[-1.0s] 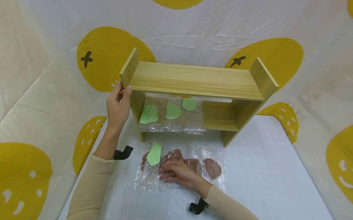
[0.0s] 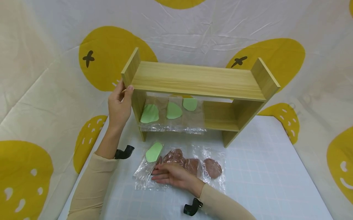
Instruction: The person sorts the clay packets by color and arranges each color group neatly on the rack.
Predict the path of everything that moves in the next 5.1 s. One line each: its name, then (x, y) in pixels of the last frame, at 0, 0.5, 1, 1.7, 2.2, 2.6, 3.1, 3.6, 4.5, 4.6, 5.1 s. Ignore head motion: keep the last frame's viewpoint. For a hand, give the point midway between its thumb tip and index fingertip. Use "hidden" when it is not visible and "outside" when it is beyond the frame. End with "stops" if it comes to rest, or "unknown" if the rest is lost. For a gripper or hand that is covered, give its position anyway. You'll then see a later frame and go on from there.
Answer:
green clay packet: (150, 160) (150, 159) (156, 162) (159, 163) (162, 161) (169, 160) (176, 162) (181, 161) (219, 128) stops
right hand: (155, 170) (151, 173) (161, 174) (166, 170) (170, 167) (176, 166) (183, 168) (191, 167) (226, 136) stops

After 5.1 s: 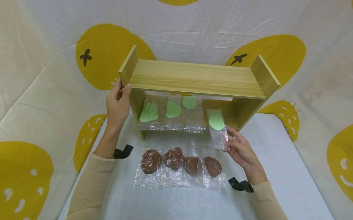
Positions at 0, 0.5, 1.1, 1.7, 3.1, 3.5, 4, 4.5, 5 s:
green clay packet: (217, 128) (214, 123) (212, 119) (213, 117) stops
right hand: (224, 135) (221, 136) (220, 132) (221, 136) (224, 140) (226, 145) (229, 149) (225, 154) (222, 158)

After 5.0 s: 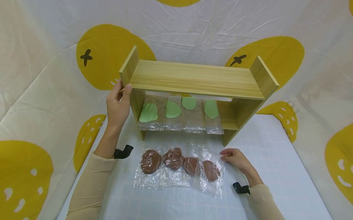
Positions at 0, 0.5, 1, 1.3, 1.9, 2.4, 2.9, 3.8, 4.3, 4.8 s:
oval brown clay packet: (211, 170) (211, 171) (211, 171) (211, 171) (210, 170) (209, 168) (209, 167) (210, 166) (212, 168) (216, 153)
right hand: (221, 158) (222, 158) (222, 156) (222, 157) (220, 161) (219, 164) (219, 165) (218, 162) (222, 162) (228, 146)

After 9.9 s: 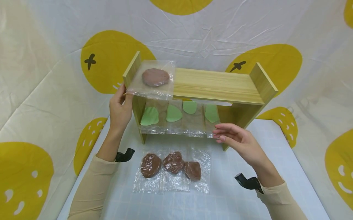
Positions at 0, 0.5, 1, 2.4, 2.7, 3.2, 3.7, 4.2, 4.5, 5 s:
right hand: (218, 134) (225, 149) (222, 156) (213, 161) (209, 164) (206, 166) (205, 171) (204, 167) stops

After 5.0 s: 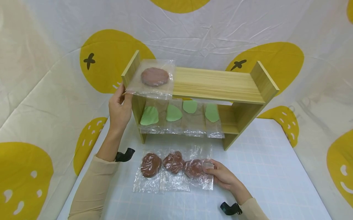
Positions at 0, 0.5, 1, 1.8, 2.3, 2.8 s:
squarish brown clay packet: (196, 169) (195, 170) (193, 172) (205, 154) (213, 123) (211, 84)
right hand: (203, 167) (202, 168) (201, 170) (214, 152) (223, 120) (222, 82)

